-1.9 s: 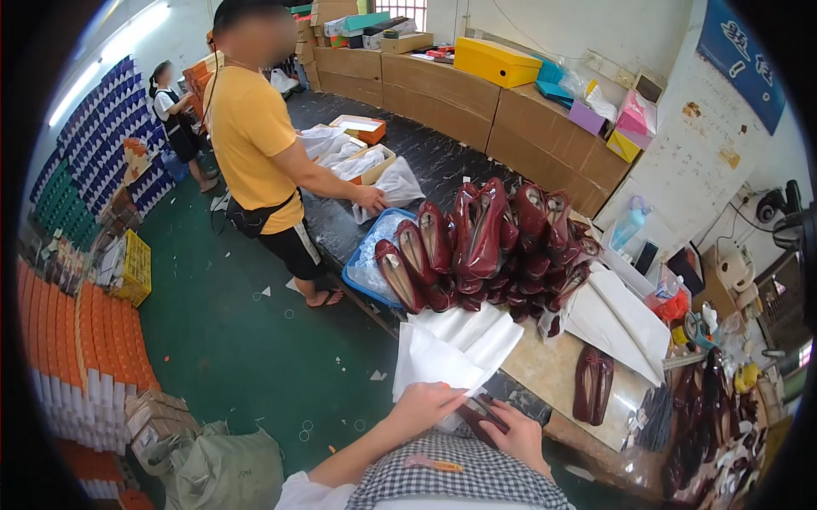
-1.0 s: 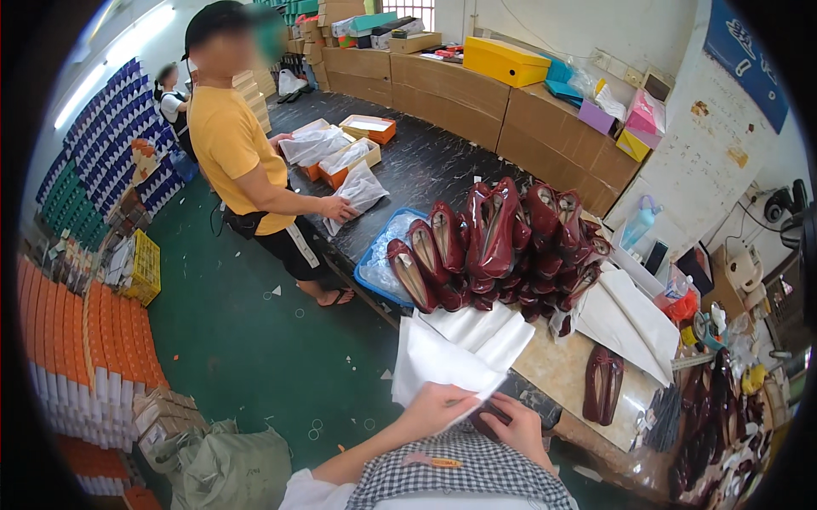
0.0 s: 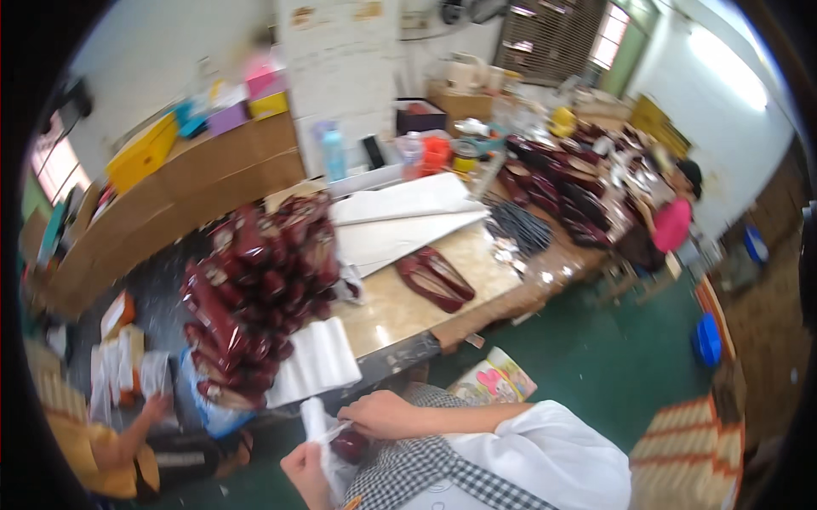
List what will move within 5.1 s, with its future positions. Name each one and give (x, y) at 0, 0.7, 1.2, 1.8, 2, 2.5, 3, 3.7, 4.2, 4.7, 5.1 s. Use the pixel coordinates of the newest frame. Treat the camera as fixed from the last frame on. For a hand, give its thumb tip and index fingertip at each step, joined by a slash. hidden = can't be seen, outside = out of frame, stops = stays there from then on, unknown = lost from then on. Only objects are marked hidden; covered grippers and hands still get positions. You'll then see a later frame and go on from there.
bunch of white fabric shoe bags: (319, 433) (303, 409) (294, 433) (213, 455) (192, 457) (157, 466) (102, 370) (207, 216) (146, 314) (162, 360) (191, 387)
burgundy patent flat shoe: (350, 444) (320, 434) (331, 466) (284, 484) (238, 478) (198, 486) (149, 417) (234, 230) (234, 222) stops
left hand: (312, 443)/(322, 449) (286, 424)/(296, 429) (302, 461)/(302, 443) (216, 472)/(225, 458) (169, 462)/(174, 457) (129, 466)/(132, 470) (97, 378)/(98, 379) (199, 204)/(201, 208) (134, 312)/(138, 311) (150, 370)/(151, 367) (196, 390)/(197, 386)
right hand: (357, 428)/(346, 416) (368, 420)/(385, 435) (365, 467)/(316, 416) (312, 451)/(250, 421) (308, 370)/(290, 365) (343, 322)/(334, 321) (346, 322)/(344, 313) (365, 369)/(371, 354) (327, 340)/(333, 332) (318, 345)/(319, 337) (313, 360)/(302, 350)

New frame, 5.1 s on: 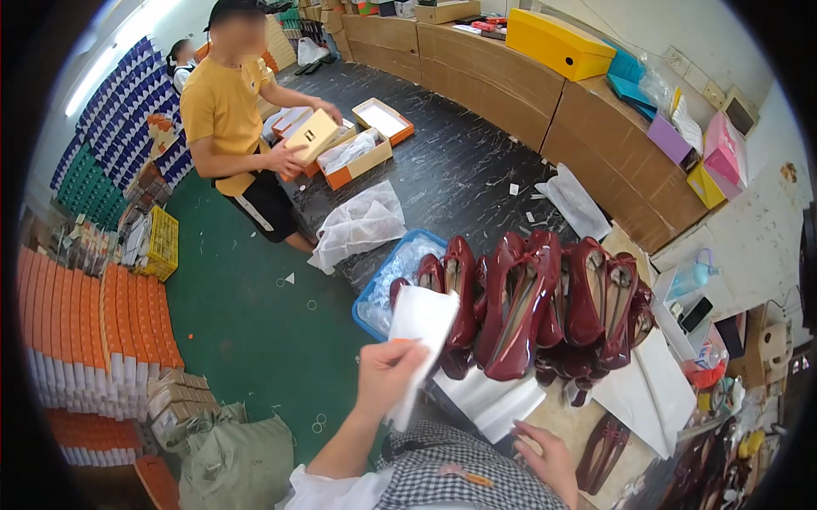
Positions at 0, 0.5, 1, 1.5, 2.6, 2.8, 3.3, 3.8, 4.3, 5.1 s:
bunch of white fabric shoe bags: (419, 338) (421, 379) (382, 338) (385, 313) (410, 346) (449, 378) (464, 408) (483, 401) (502, 406) (526, 400)
burgundy patent flat shoe: (521, 309) (521, 309) (535, 306) (448, 394) (479, 122) stops
burgundy shoe in a white bag: (590, 390) (590, 390) (590, 390) (590, 390) (590, 390) (590, 390) (590, 390) (590, 390) (585, 382) (586, 437)
left hand: (421, 351)/(425, 344) (419, 386)/(426, 386) (371, 315)/(372, 306) (422, 342)/(424, 337) (429, 379)/(430, 380) (466, 417)/(466, 415) (489, 435)/(487, 432) (517, 399)/(516, 392) (545, 409)/(537, 406) (538, 418)/(539, 410)
right hand: (517, 447)/(521, 423) (426, 405)/(431, 399) (500, 364)/(518, 324) (453, 424)/(452, 394) (528, 414)/(536, 406) (567, 402)/(597, 392) (578, 426)/(590, 413) (587, 425)/(586, 413) (556, 388)/(585, 373) (535, 416)/(539, 419)

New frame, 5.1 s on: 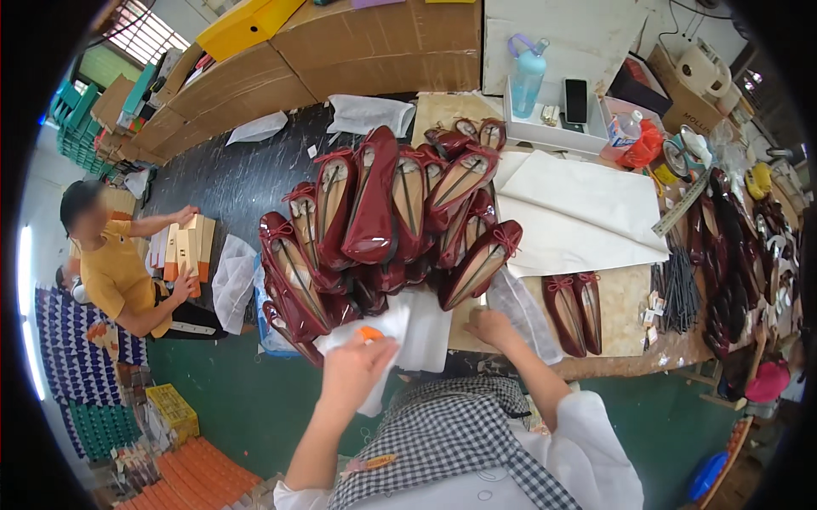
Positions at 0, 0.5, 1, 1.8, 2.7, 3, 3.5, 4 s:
bunch of white fabric shoe bags: (364, 344) (373, 356) (386, 369) (396, 348) (398, 344) (395, 341) (205, 352) (254, 264)
burgundy patent flat shoe: (481, 264) (489, 259) (556, 243) (576, 218) stops
burgundy patent flat shoe: hidden hidden (499, 242) (535, 252) stops
burgundy shoe in a white bag: hidden hidden (460, 254) (460, 231) (516, 304) (512, 299) hidden hidden
left hand: (394, 351)/(390, 343) (412, 362)/(406, 357) (395, 362)/(391, 356) (394, 335)/(386, 332) (423, 319)/(421, 315) (441, 325)/(440, 325) (167, 331)/(167, 342) (258, 249)/(262, 254)
right hand: (465, 323)/(477, 321) (467, 261)/(481, 256) (557, 237)/(555, 232) (445, 278)/(453, 240) (556, 341)/(550, 328) (526, 345)/(521, 331) (389, 125)/(379, 119) (365, 207)/(380, 212)

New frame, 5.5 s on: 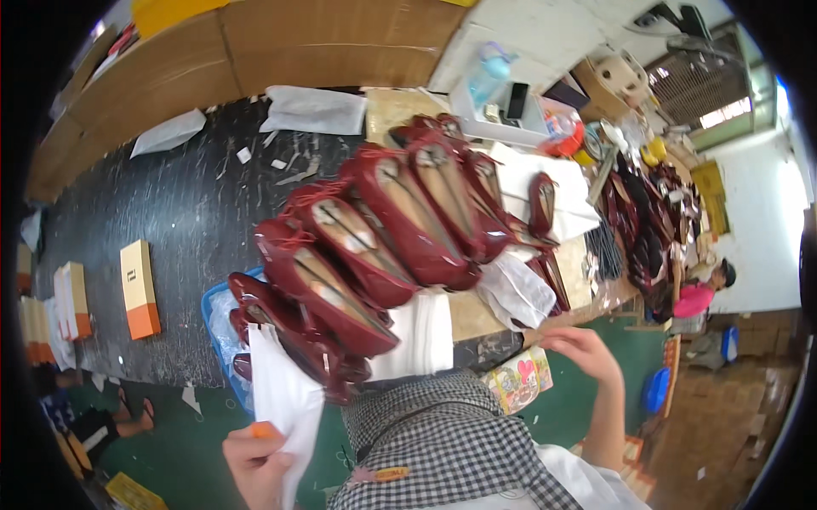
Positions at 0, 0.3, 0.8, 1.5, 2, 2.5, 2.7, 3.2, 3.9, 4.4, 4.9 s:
bunch of white fabric shoe bags: (283, 402) (388, 404) (461, 391) (411, 452) (426, 447) (390, 448) (390, 455) (397, 451) (404, 480) (427, 460) (349, 490)
burgundy shoe in a white bag: (514, 291) (500, 286) (496, 287) (424, 376) (424, 397) (422, 404) (419, 410) (426, 398) (400, 368) (404, 367) (404, 380)
left hand: (293, 453)/(277, 446) (429, 412)/(425, 403) (473, 381)/(466, 377) (459, 436)/(446, 426) (452, 433)/(443, 424) (368, 430)/(350, 408) (369, 430)/(362, 408) (377, 428)/(372, 410) (453, 448)/(435, 436) (413, 446)/(411, 438) (379, 456)/(369, 451)
right hand: (556, 339)/(547, 329) (540, 317)/(550, 289) (534, 337)/(526, 320) (467, 428)/(456, 404) (481, 437)/(468, 419) (500, 455)/(477, 436) (503, 457)/(478, 431) (501, 446)/(487, 429) (464, 419)/(455, 397) (477, 423)/(457, 399) (479, 447)/(456, 417)

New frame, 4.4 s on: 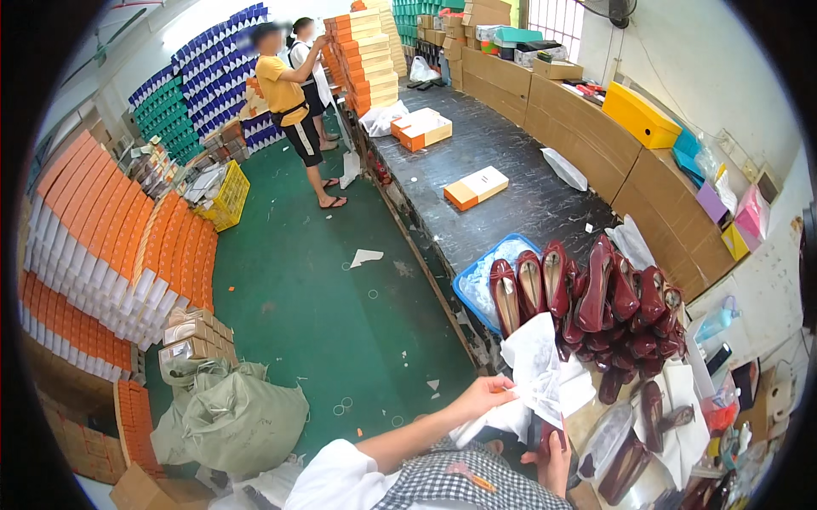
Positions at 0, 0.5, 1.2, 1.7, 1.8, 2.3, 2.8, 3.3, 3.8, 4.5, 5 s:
bunch of white fabric shoe bags: (492, 418) (447, 355) (488, 350) (510, 375) (510, 368) (522, 368) (504, 373) (529, 409) (520, 400) (499, 401) (499, 386)
burgundy shoe in a white bag: (605, 441) (605, 441) (605, 441) (605, 441) (605, 441) (605, 441) (605, 441) (605, 441) (582, 419) (559, 377) (587, 352)
burgundy shoe in a white bag: (541, 385) (533, 390) (549, 393) (551, 390) (552, 390) (557, 396) (535, 366) (627, 228) stops
left hand: (513, 394)/(516, 393) (503, 365)/(502, 358) (534, 380)/(526, 365) (539, 352)/(537, 343) (537, 345)/(541, 328) (530, 353)/(566, 328) (542, 438)/(570, 424) (538, 394)/(553, 377) (547, 416)/(549, 398) (543, 348)/(543, 346) (533, 415)/(541, 387)
right hand: (553, 434)/(556, 417) (548, 434)/(551, 415) (588, 437)/(571, 439) (591, 436)/(581, 441) (588, 441)/(583, 446) (592, 447)/(574, 427) (570, 404)/(576, 389) (587, 430)/(617, 420) (560, 468)/(587, 440) (531, 454)/(551, 427) (568, 417)/(550, 409)

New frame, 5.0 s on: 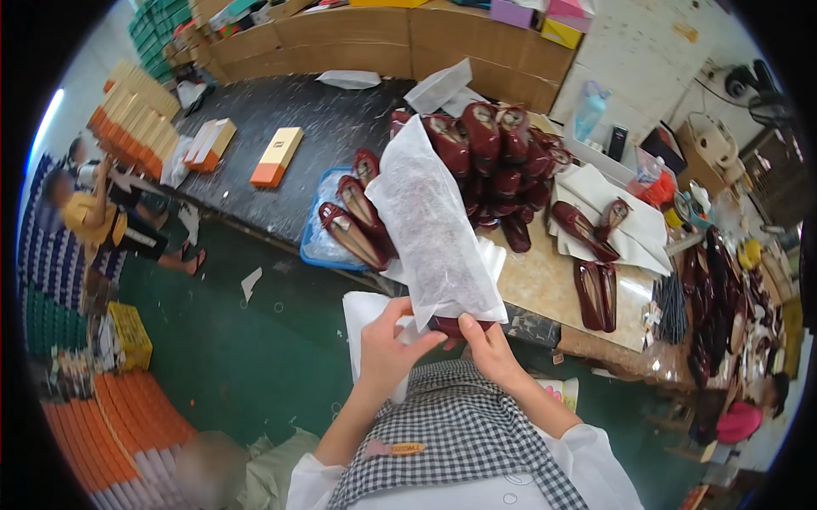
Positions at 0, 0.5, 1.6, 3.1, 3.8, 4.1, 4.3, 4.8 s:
bunch of white fabric shoe bags: (370, 334) (364, 320) (368, 332) (285, 208) (296, 219) (284, 210) (287, 207) (296, 209)
burgundy shoe in a white bag: (437, 236) (450, 270) (380, 266) (308, 86) stops
burgundy patent flat shoe: (390, 179) (390, 179) (390, 179) (390, 179) (390, 179) (390, 179) (383, 185) (331, 243)
left hand: (428, 335)/(413, 304) (353, 234)/(353, 243) (470, 338)/(467, 329) (280, 225)/(278, 202) (293, 216)/(301, 217) (268, 202)/(270, 202) (280, 195)/(280, 192) (312, 227)/(313, 226)
right hand: (463, 314)/(446, 314) (525, 305)/(471, 317) (480, 331)/(475, 313) (288, 216)/(291, 208) (297, 220)/(305, 220) (364, 219)/(368, 203) (385, 214)/(389, 189) (336, 244)/(336, 237)

